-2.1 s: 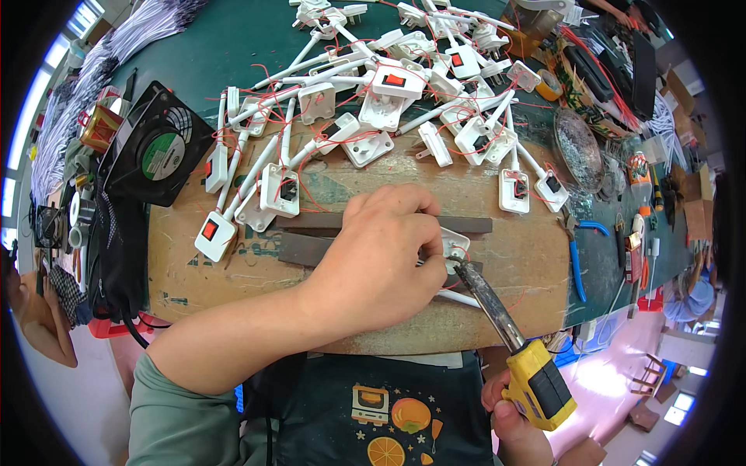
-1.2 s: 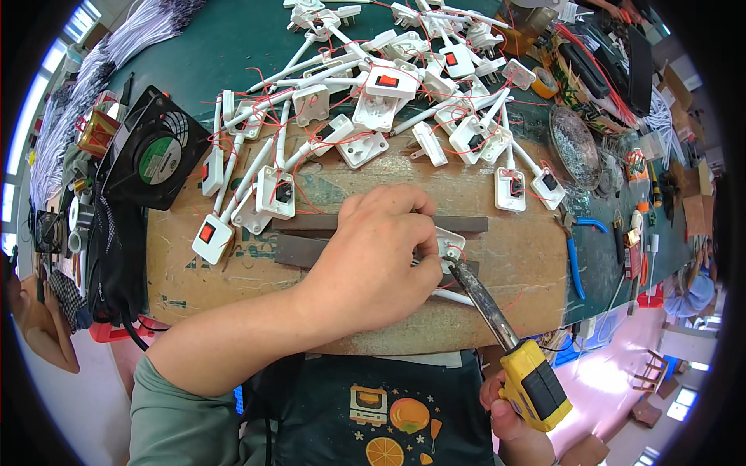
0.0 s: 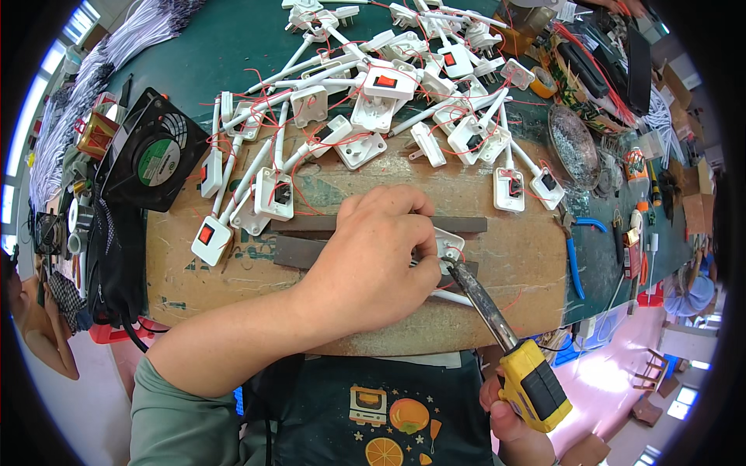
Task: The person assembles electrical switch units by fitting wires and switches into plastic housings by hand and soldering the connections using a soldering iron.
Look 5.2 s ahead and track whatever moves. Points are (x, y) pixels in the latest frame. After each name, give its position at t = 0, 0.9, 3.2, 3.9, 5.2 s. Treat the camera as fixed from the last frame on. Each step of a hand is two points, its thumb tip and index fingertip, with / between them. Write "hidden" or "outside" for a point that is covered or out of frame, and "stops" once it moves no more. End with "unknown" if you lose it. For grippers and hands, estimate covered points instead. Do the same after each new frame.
yellow soldering gun: (527, 372) (529, 373) (527, 377) (533, 379) (637, 212)
white switch unit with stem and red wires: (445, 253) (445, 253) hidden hidden (423, 259)
right hand: (479, 403)/(483, 402) (480, 403)/(482, 403) (477, 407)/(485, 408) (481, 408)/(487, 410) (624, 226)/(593, 214)

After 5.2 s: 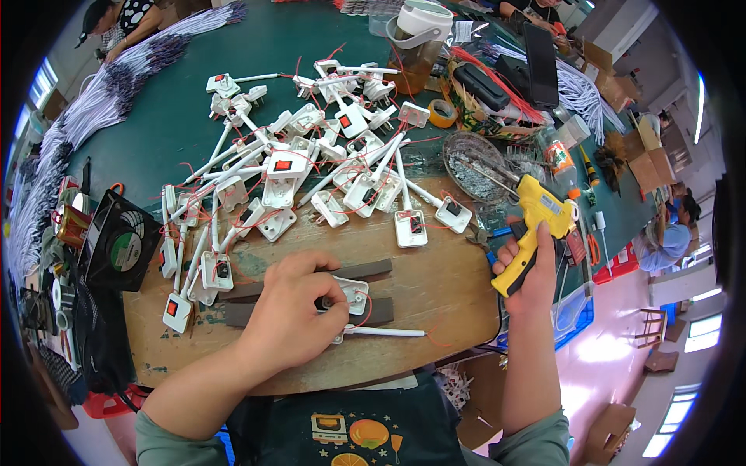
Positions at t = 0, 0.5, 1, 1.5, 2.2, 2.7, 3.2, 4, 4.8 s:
yellow soldering gun: (539, 212) (520, 206) stops
white switch unit with stem and red wires: (349, 302) (354, 300) (357, 301) (356, 301) (360, 301) (373, 311) (370, 313) (520, 406) hidden
white switch unit with stem and red wires: hidden hidden hidden hidden hidden hidden (259, 139) (259, 139) (260, 121)
left hand: (337, 310)/(334, 305) (343, 307)/(338, 304) (344, 306)/(339, 305) (345, 309)/(339, 305) (345, 311)/(342, 304) (356, 323)/(355, 315) (354, 325)/(352, 317) (331, 295)/(323, 250) (235, 114)/(247, 108)
right hand: (547, 222)/(514, 220) (533, 213)/(515, 224) (534, 250)/(539, 239) (439, 313)/(458, 273) (375, 324)/(370, 277) (379, 324)/(383, 289) (377, 324)/(379, 291) (531, 413)/(516, 394) (461, 391)/(463, 388)

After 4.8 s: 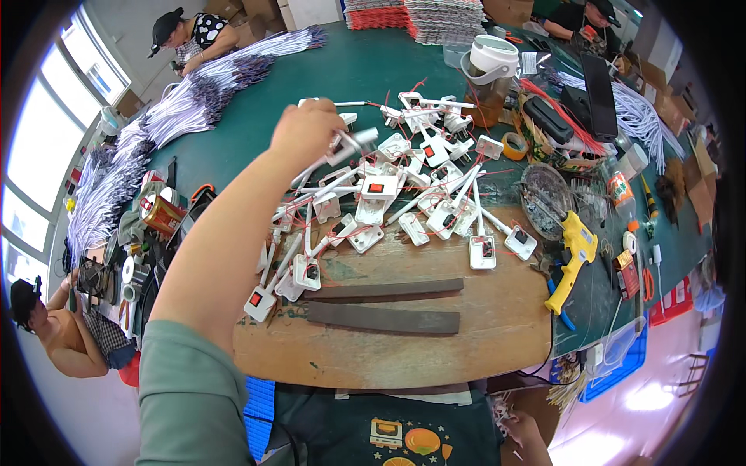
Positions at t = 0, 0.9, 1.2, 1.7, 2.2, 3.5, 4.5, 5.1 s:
white switch unit with stem and red wires: (347, 144) (309, 135) (363, 239) (390, 300) (396, 306) (424, 307) (420, 297) (420, 301)
left hand: (323, 135)/(335, 131) (310, 89)/(313, 69) (380, 175)/(374, 151) (391, 258)/(389, 238) (401, 273)/(405, 246) (398, 307)/(399, 294) (392, 302)/(393, 294) (406, 315)/(410, 307)
right hand: (504, 421)/(507, 418) (489, 407)/(494, 393) (473, 403)/(478, 386) (426, 338)/(429, 292) (443, 327)/(436, 288) (439, 328)/(434, 290) (432, 322)/(437, 280) (431, 325)/(428, 285)

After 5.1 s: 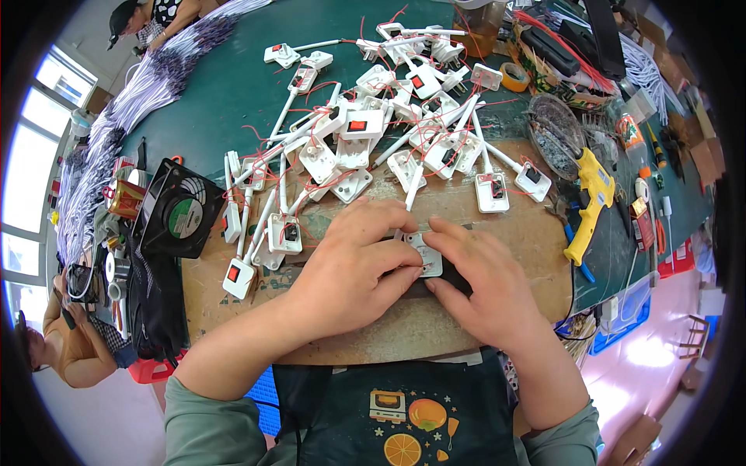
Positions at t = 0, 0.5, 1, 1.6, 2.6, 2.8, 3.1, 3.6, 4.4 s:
yellow soldering gun: (594, 186) (594, 186) (594, 186) (594, 186) (594, 186) (594, 186) (594, 186) (594, 186) (664, 272)
white switch unit with stem and red wires: (423, 254) (426, 252) (434, 248) (438, 253) stops
left hand: (408, 273)/(412, 263) (412, 273)/(415, 263) (421, 268)/(421, 257) (427, 268)/(428, 258) (423, 269)/(421, 259) (427, 268)/(424, 258) (427, 266)/(425, 257) (426, 263)/(420, 260) (425, 264)/(417, 259)
right hand: (439, 283)/(432, 235) (442, 275)/(447, 259) (443, 272)/(447, 257) (457, 267)/(457, 253) (456, 277)/(459, 259) (458, 273)/(461, 255) (461, 274)/(463, 254) (602, 244)/(606, 243) (618, 292)/(632, 267)

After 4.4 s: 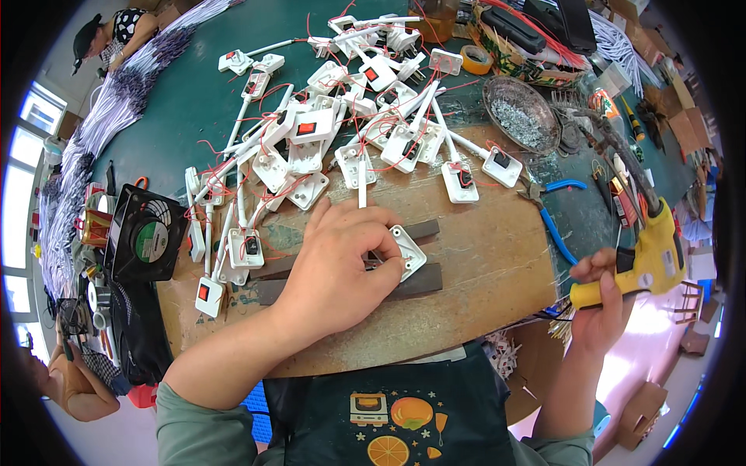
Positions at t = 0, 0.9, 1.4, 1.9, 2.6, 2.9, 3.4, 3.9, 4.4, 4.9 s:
yellow soldering gun: (653, 250) (523, 346) (522, 345) (523, 343) (527, 338) stops
right hand: (604, 272)/(616, 244) (486, 388)/(483, 354) (485, 383)/(482, 371) (487, 382)/(484, 367) (495, 383)/(491, 355) (492, 381)/(489, 366) (494, 381)/(494, 366) (495, 382)/(493, 348) (497, 379)/(494, 357) (502, 382)/(501, 336)

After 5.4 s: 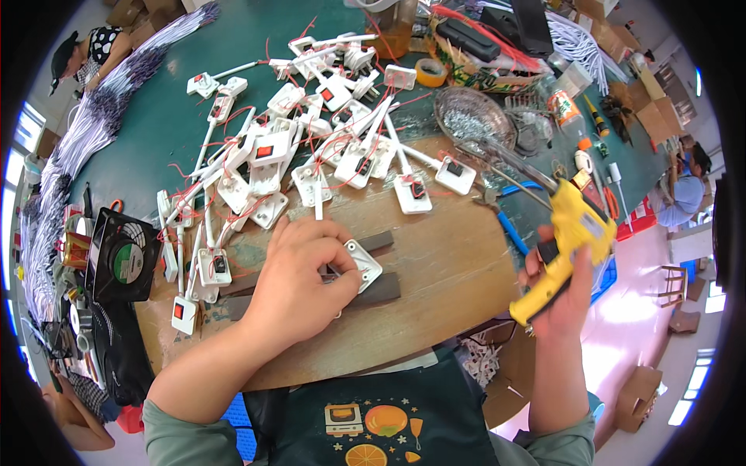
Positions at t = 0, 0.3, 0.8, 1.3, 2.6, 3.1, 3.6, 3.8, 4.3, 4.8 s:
yellow soldering gun: (577, 221) (537, 165) (522, 171) stops
white switch unit with stem and red wires: (360, 267) (359, 268) (366, 264) (366, 265) (520, 388) hidden hidden hidden hidden hidden
white switch unit with stem and red wires: (223, 106) (223, 106) (223, 106) (223, 106) (223, 106) (232, 95) (330, 194) (357, 272) (342, 256) (338, 243)
left hand: (347, 279)/(342, 276) (349, 278)/(342, 274) (354, 276)/(345, 273) (352, 277)/(344, 272) (188, 124)/(188, 117) (207, 132)/(204, 132) (254, 183)/(261, 167) (280, 253)/(292, 238) (283, 263)/(282, 256) (271, 280)/(272, 266)
right hand: (587, 243)/(554, 220) (544, 166)/(524, 179) (545, 203)/(541, 194) (426, 299)/(440, 246) (502, 367)/(503, 370) (486, 374)/(493, 368) (454, 359)/(455, 337) (410, 317)/(422, 256) (383, 290)/(386, 234) (358, 294)/(381, 234)

